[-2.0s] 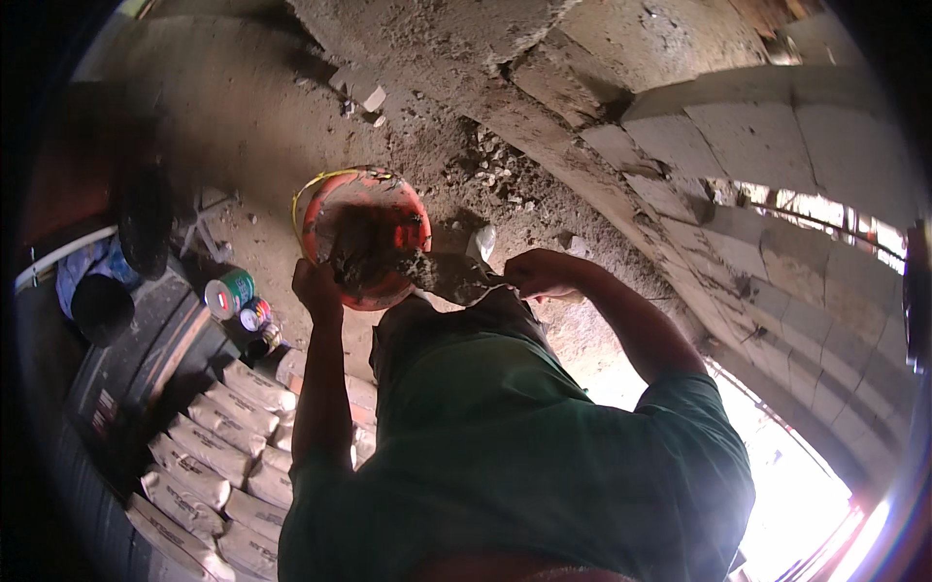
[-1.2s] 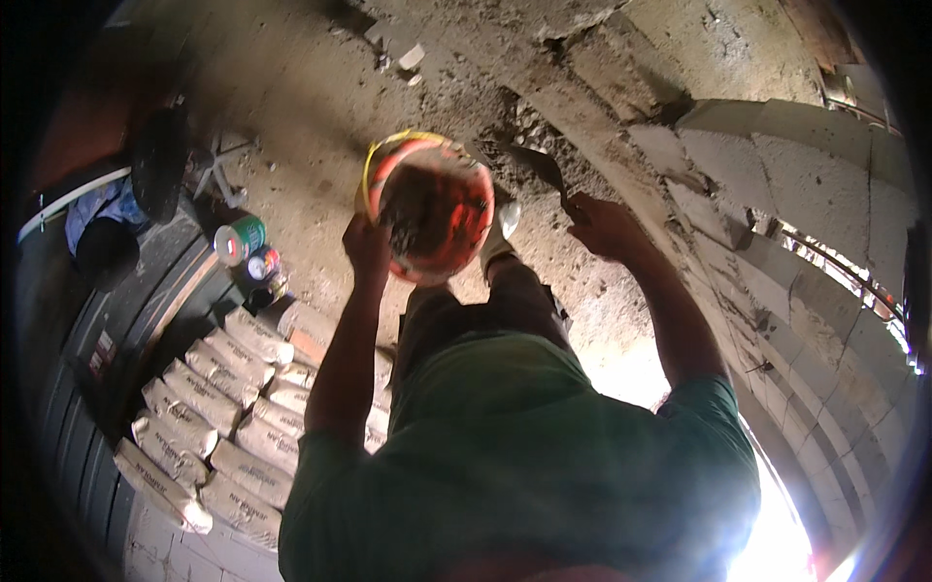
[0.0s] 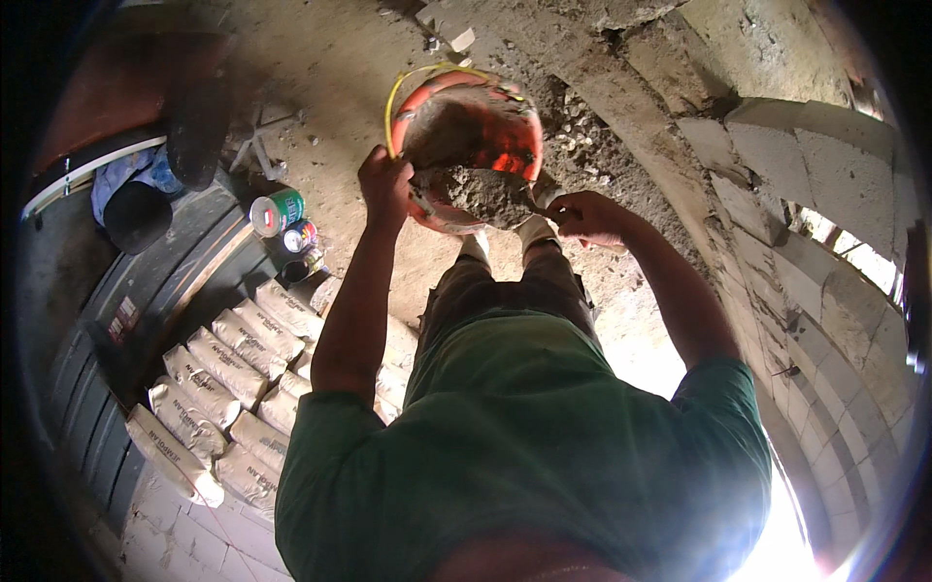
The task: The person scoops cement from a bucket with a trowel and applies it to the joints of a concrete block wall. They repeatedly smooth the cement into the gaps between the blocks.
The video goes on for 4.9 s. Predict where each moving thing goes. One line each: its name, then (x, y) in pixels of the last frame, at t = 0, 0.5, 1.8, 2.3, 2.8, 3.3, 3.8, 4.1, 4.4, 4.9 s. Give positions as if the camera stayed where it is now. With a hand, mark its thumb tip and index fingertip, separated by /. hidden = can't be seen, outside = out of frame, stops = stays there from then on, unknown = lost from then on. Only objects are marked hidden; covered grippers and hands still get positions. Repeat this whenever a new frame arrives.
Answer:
orange bucket with yellow handle: (466, 151) (430, 190) (465, 191) (478, 166) (482, 161) (482, 170) (435, 184) (434, 207) (462, 198) (469, 184)
steel trowel with wooden handle: (499, 199) (589, 153) (640, 82) (583, 157) (510, 154) (487, 203) (541, 240) (635, 99) (617, 142) (632, 78)
left hand: (404, 165)/(395, 170) (392, 209)/(386, 217) (428, 208)/(418, 213) (436, 179)/(424, 186) (434, 165)/(420, 169) (426, 171)/(417, 174) (395, 205)/(391, 210) (396, 227)/(390, 233) (419, 220)/(412, 226) (430, 206)/(420, 210)
right hand: (562, 235)/(548, 216) (648, 171)/(632, 170) (662, 117)/(659, 120) (610, 212)/(611, 193) (546, 184)/(549, 180) (531, 219)/(524, 210) (610, 253)/(591, 238) (665, 144)/(653, 145) (655, 183)/(649, 179) (642, 129)/(648, 114)

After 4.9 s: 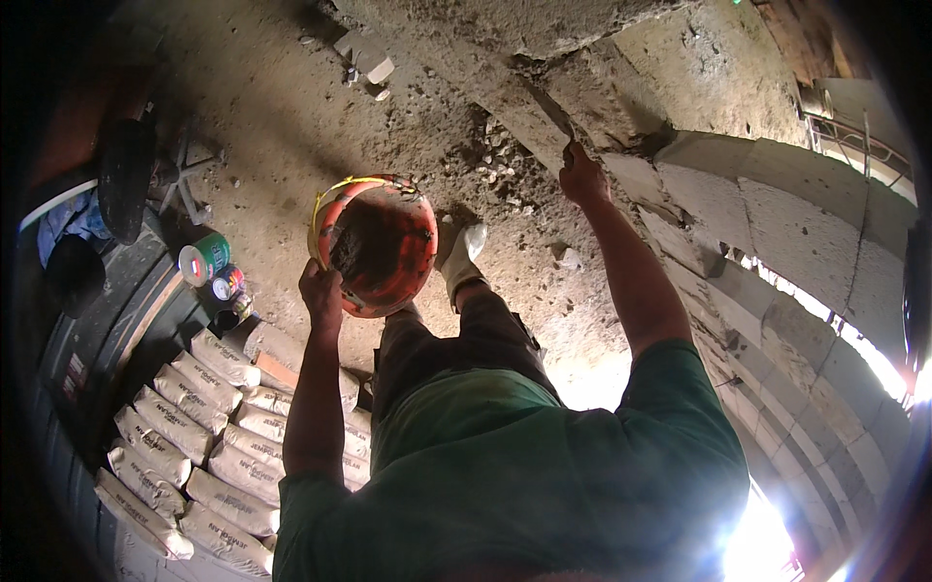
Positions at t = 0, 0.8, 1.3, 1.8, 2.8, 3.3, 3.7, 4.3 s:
orange bucket with yellow handle: (374, 246) (376, 263) (364, 268) (369, 267) (365, 270) (353, 249) (386, 265) (444, 355)
steel trowel with wooden handle: (555, 112) (589, 120) (587, 105) (556, 100) (589, 119) (496, 274) (425, 236) (456, 270)
left hand: (336, 272)/(326, 278) (338, 286)/(329, 290) (331, 293)/(325, 293) (331, 292)/(326, 292) (324, 291)/(316, 293) (304, 240)/(291, 241) (321, 232)/(314, 238) (388, 310)/(371, 327)
right hand: (563, 168)/(570, 151) (581, 180)/(597, 163) (589, 160)/(604, 144) (560, 144)/(572, 129) (601, 167)/(609, 154) (511, 333)/(519, 310) (439, 282)/(442, 264) (460, 319)/(467, 305)

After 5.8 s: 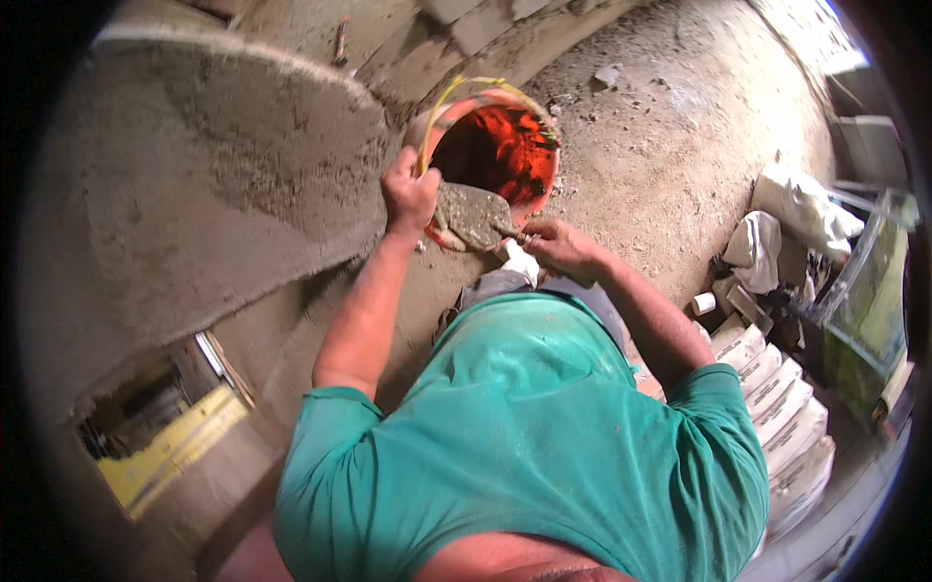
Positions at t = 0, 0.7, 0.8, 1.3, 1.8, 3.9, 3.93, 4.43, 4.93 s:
orange bucket with yellow handle: (486, 164) (491, 188) (484, 189) (470, 179) (485, 154) (502, 134) (497, 134) (455, 175) (462, 168)
steel trowel with wooden handle: (482, 218) (607, 179) (613, 167) (518, 53) (556, 148) (537, 157) (544, 157) (579, 108) (560, 61)
left hand: (427, 170)/(416, 179) (451, 192)/(446, 187) (441, 193)/(438, 187) (423, 183)/(419, 181) (449, 153)/(445, 150) (463, 132)/(461, 127) (460, 134)/(457, 129) (421, 172)/(421, 168) (425, 169)/(427, 164)
right hand: (528, 247)/(525, 249) (576, 219)/(579, 216) (575, 200)/(581, 198) (488, 79)/(497, 79) (554, 185)/(563, 182) (531, 202)/(532, 197) (534, 202)/(536, 197) (530, 118)/(541, 120) (528, 73)/(536, 79)

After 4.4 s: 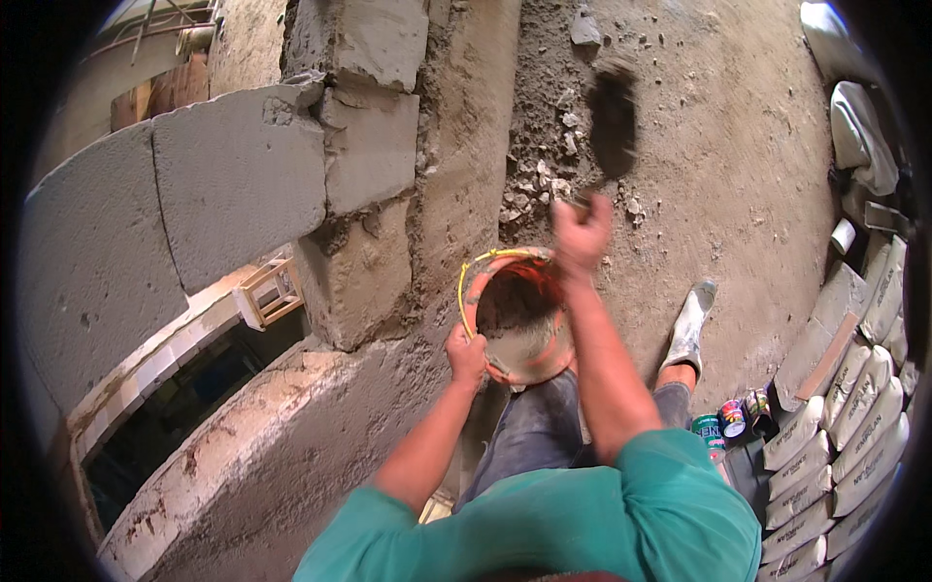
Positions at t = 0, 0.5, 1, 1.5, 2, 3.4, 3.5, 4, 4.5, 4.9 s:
orange bucket with yellow handle: (520, 316) (521, 302) (515, 315) (531, 307) (535, 316) (526, 320) (529, 320) (541, 313) (530, 310) (533, 306)
steel trowel with wooden handle: (613, 137) (530, 74) (467, 81) (453, 116) (665, 155) (428, 129) (435, 131) (430, 118) (430, 86) (443, 67)
left hand: (479, 339)/(476, 336) (481, 332)/(479, 326) (490, 337)/(490, 322) (496, 334)/(497, 320) (500, 338)/(501, 325) (501, 339)/(500, 330) (501, 338)/(501, 330) (505, 335)/(505, 325) (500, 333)/(500, 325) (493, 331)/(492, 326)
right hand: (559, 205)/(575, 195) (507, 126)/(523, 121) (455, 145)/(469, 133) (447, 166)/(453, 162) (586, 179)/(608, 183) (451, 190)/(457, 170) (462, 197)/(466, 173) (472, 179)/(471, 168) (450, 145)/(455, 143) (473, 122)/(471, 121)

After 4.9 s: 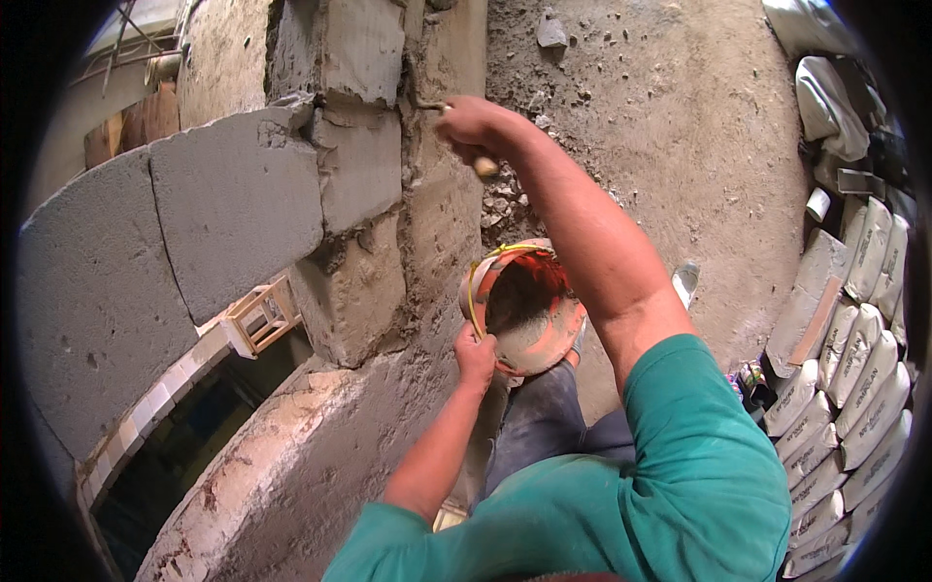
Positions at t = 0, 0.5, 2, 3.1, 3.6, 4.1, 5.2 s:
orange bucket with yellow handle: (524, 307) (524, 313) (542, 324) (588, 445) (506, 358) (496, 371) (497, 371)
steel trowel with wooden handle: (415, 87) (452, 155) (598, 331) (626, 456) (593, 208) (391, 167) (364, 181)
left hand: (489, 337)/(488, 332) (495, 336)/(492, 332) (486, 357)/(480, 356) (503, 467)/(497, 471) (462, 385)/(456, 389) (464, 386)/(460, 381) (469, 392)/(464, 391)
right hand: (449, 138)/(447, 137) (486, 215)/(489, 208) (662, 366)/(660, 341) (696, 449)/(699, 442) (599, 318)/(605, 303) (395, 266)/(408, 249) (372, 261)/(383, 250)

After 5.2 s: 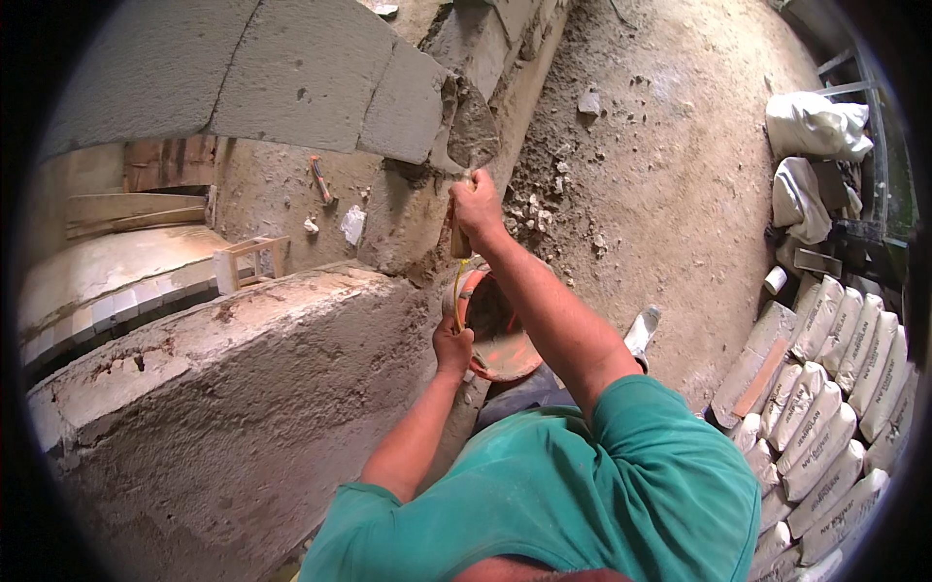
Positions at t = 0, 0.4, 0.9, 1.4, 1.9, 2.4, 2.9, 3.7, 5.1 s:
orange bucket with yellow handle: (495, 320) (495, 324) (503, 327) (503, 326) (518, 323) (531, 329) (527, 347) (496, 366) (527, 336)
steel trowel with wooden handle: (472, 137) (466, 139) (541, 149) (489, 173) (460, 224) (604, 299) (568, 315) (520, 282) (546, 265)
left hand: (467, 333)/(463, 331) (468, 332)/(465, 332) (472, 340)/(473, 331) (473, 338)/(470, 333) (481, 327)/(478, 322) (480, 340)/(477, 336) (472, 362)/(467, 368) (440, 382)/(429, 389) (457, 386)/(454, 406)
right hand: (454, 187)/(461, 185) (458, 203)/(465, 194) (488, 205)/(503, 195) (480, 207)/(473, 208) (496, 263)/(491, 262) (657, 345)/(657, 326) (643, 333)/(627, 311) (556, 310)/(531, 280) (608, 288)/(594, 263)

